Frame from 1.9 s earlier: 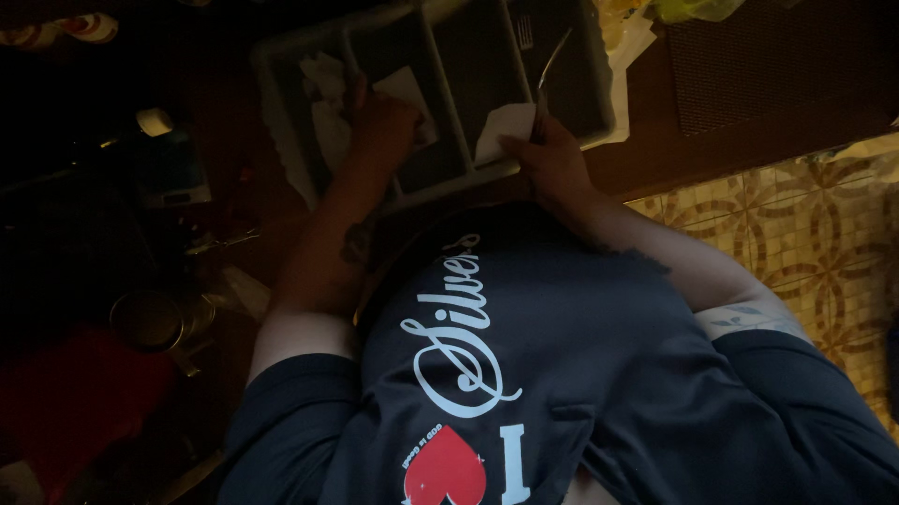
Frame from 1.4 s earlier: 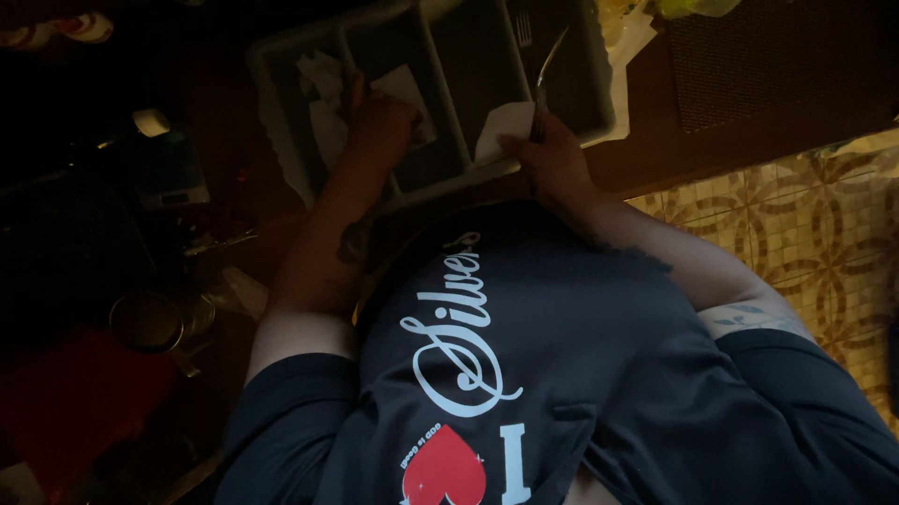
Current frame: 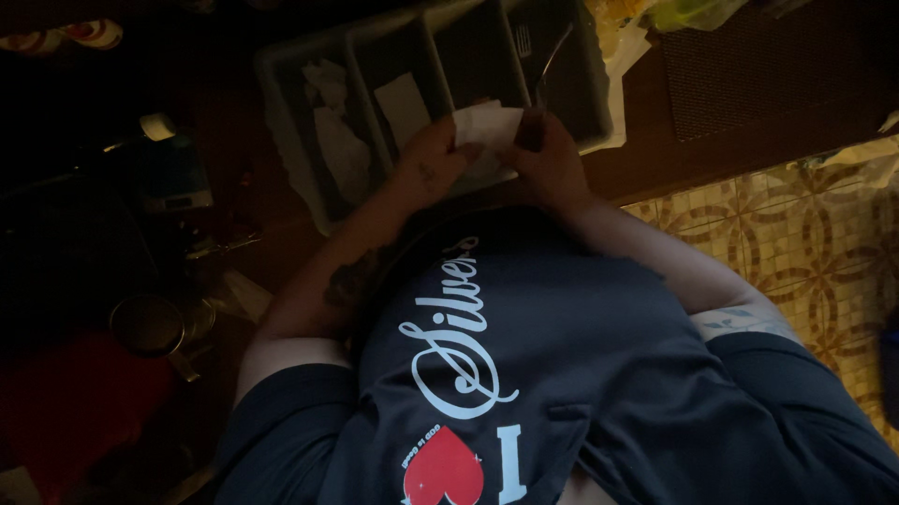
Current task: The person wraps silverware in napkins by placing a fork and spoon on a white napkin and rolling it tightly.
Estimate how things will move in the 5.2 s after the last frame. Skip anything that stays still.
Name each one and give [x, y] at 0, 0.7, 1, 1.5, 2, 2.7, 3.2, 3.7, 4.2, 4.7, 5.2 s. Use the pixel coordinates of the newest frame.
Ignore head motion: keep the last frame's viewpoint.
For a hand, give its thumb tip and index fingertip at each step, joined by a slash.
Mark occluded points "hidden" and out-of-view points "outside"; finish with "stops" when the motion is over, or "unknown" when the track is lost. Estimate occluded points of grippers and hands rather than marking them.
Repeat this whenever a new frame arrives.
white paper napkin: [486, 132] [492, 149] [503, 146] [498, 149] [498, 150] [496, 142] [494, 141] [494, 143] [496, 144] [492, 155] [486, 158]
left hand: [478, 149]/[487, 106] [467, 145]/[467, 108] [481, 153]/[474, 101] [471, 146]/[467, 106] [480, 162]/[477, 108] [466, 149]/[463, 108] [466, 154]/[460, 108] [465, 149]/[462, 108] [465, 152]/[464, 108] [470, 144]/[470, 112] [455, 135]/[466, 129]

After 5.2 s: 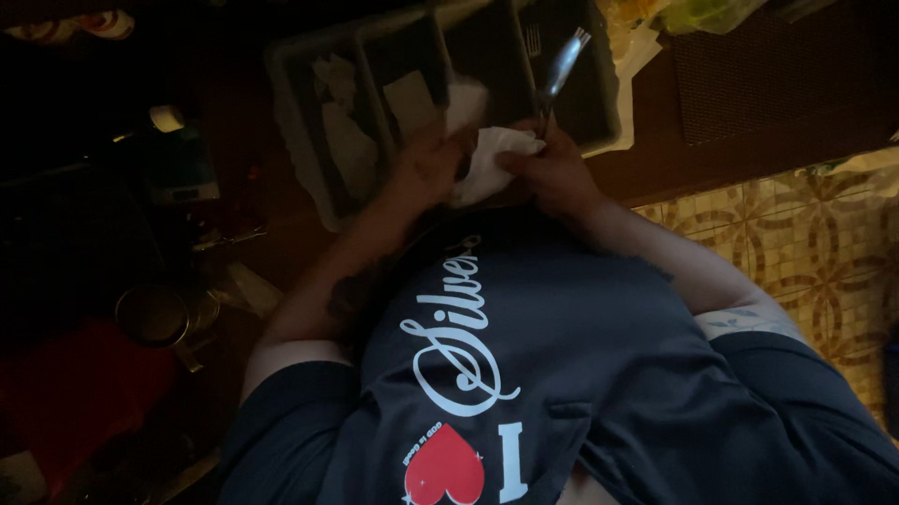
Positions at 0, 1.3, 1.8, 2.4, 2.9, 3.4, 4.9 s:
metal fork and spoon pair: [546, 104] [561, 100] [547, 115] [544, 86] [503, 151] [490, 171] [519, 142]
white paper napkin: [492, 154] [489, 138] [417, 105] [486, 133] [388, 109] [442, 140] [478, 152]
left hand: [460, 131]/[472, 124] [456, 135]/[458, 91] [410, 110]/[387, 86] [469, 136]/[465, 84] [377, 101]/[369, 90] [403, 99]/[439, 95] [510, 102]/outside
right hand: [506, 157]/[514, 138] [517, 134]/[524, 110] [512, 156]/[510, 143] [509, 135]/[508, 120] [511, 174]/[501, 156] [493, 179]/[472, 166] [550, 175]/[518, 143]

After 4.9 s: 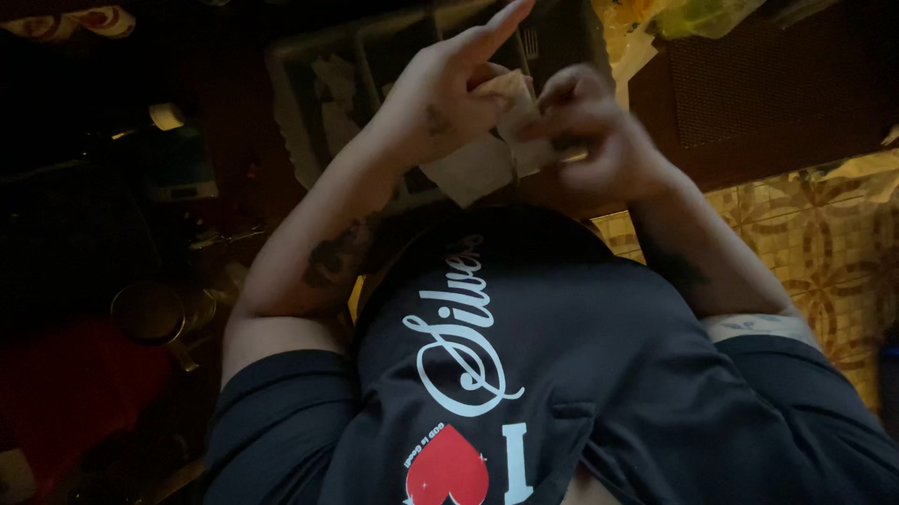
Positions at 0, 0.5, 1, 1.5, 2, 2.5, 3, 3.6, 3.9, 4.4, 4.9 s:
metal fork and spoon pair: [527, 133] [529, 149] [527, 148] [524, 147] [492, 98] [524, 140] [493, 98] [503, 92] [505, 95] [497, 81] [493, 84]
white paper napkin: [485, 143] [504, 149] [534, 142] [521, 141] [473, 56] [514, 106] [479, 75] [477, 74] [469, 63] [472, 51] [463, 58]
left hand: [519, 93]/outside [507, 68]/[553, 71] [533, 124]/[530, 117] [531, 110]/[530, 113] [444, 33]/[465, 36] [511, 76]/[512, 84] [472, 31]/[468, 86] [473, 51]/[482, 2] [469, 47]/[479, 1] [459, 39]/[470, 6] [466, 52]/[485, 21]
right hand: [556, 168]/[525, 134] [545, 86]/[563, 79] [542, 102]/[563, 90] [532, 123]/[543, 83] [512, 131]/[504, 140] [543, 92]/[527, 55] [515, 122]/[489, 64] [523, 132]/[529, 71] [520, 129]/[507, 133] [514, 110]/[517, 145] [516, 109]/[511, 132]

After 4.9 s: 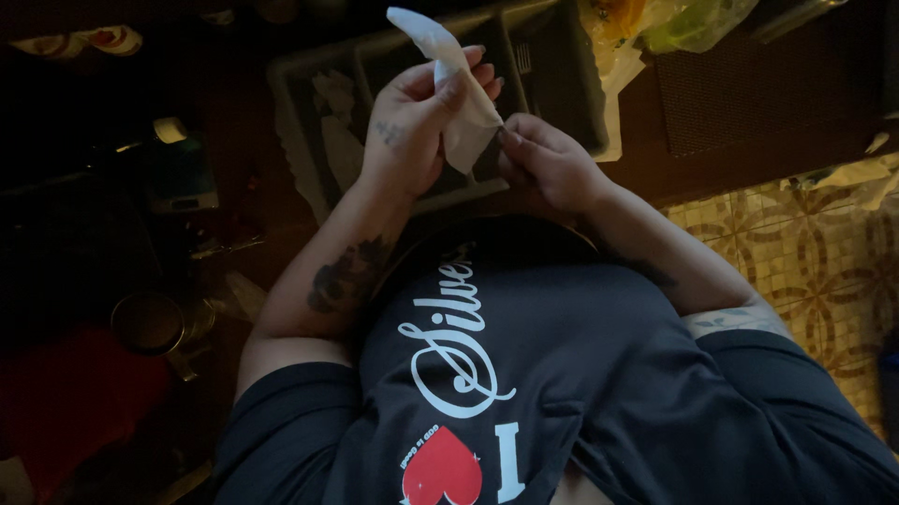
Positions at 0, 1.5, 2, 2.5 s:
white paper napkin: [455, 84] [429, 36] [425, 37] [415, 39]
left hand: [458, 79]/[475, 49] [465, 76]/[482, 73] [467, 83]/[481, 80] [462, 84]/[484, 84]
right hand: [508, 129]/[504, 151] [521, 139]/[527, 142] [513, 143]/[522, 157] [518, 145]/[517, 146]

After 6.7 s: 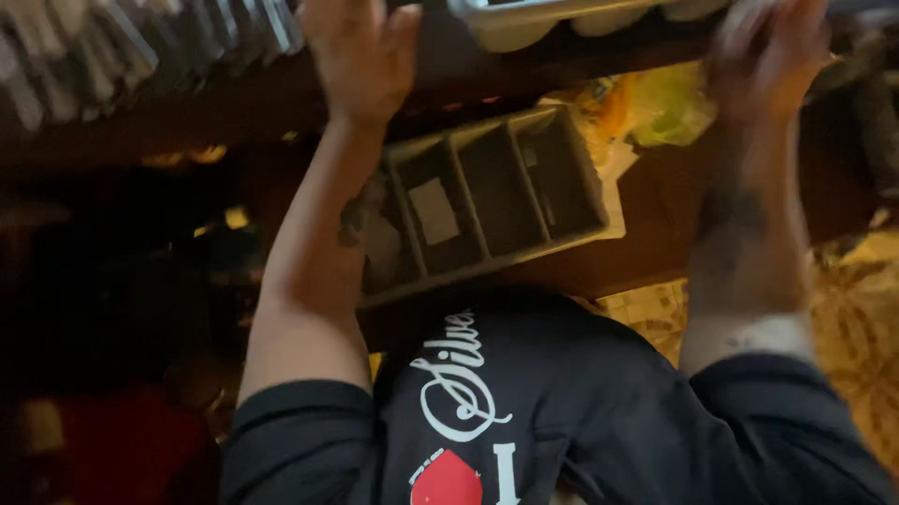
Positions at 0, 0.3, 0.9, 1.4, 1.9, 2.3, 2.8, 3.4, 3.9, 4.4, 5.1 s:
metal fork and spoon pair: hidden [554, 168] [524, 175] [527, 175] [500, 176] [521, 161] [517, 173] [514, 176] [513, 174] [507, 182] [508, 183]
white paper napkin: [434, 210] [434, 210] [434, 210] [408, 188] [429, 194] [453, 202] [450, 203] [443, 216] [437, 209] [439, 218] [448, 215]
left hand: [399, 17]/outside [440, 161]/[444, 152] [433, 201]/[440, 193] [425, 191]/[428, 183] [444, 202]/[434, 192] [434, 182]/[455, 180] [474, 221]/[461, 161] [460, 214]/[437, 170] [457, 216]/[434, 167] [457, 221]/[441, 173] [439, 205]/[446, 192]
right hand: [779, 5]/outside [566, 187]/[546, 172] [525, 190]/[517, 182] [527, 190]/[523, 189] [495, 223]/[504, 189] [493, 203]/[500, 184] [496, 207]/[491, 195] [485, 210]/[485, 195] [489, 214]/[491, 188] [482, 218]/[483, 199] [485, 213]/[489, 207]

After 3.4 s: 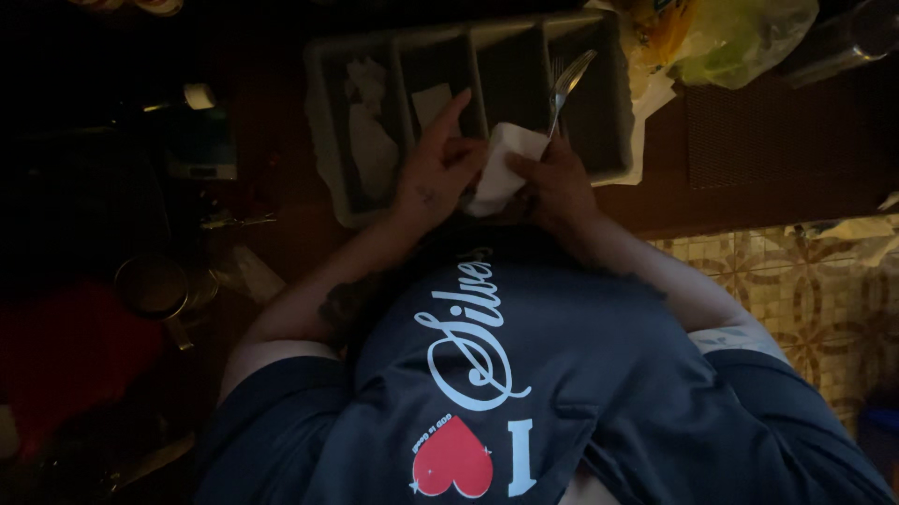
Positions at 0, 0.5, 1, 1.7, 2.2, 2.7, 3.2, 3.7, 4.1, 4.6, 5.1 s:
white paper napkin: [506, 166] [496, 154] [496, 167] [492, 161] [491, 150] [494, 152] [490, 154] [491, 145] [483, 140] [474, 136] [489, 146]
left hand: [483, 156]/[465, 96] [479, 158]/[462, 92] [478, 165]/[468, 101] [454, 141]/[463, 125] [459, 133]/[490, 122] [463, 136]/[486, 123] [467, 133]/[493, 139] [471, 142]/[483, 120] [455, 135]/[459, 115] [447, 123]/[443, 82] [474, 136]/[473, 90]

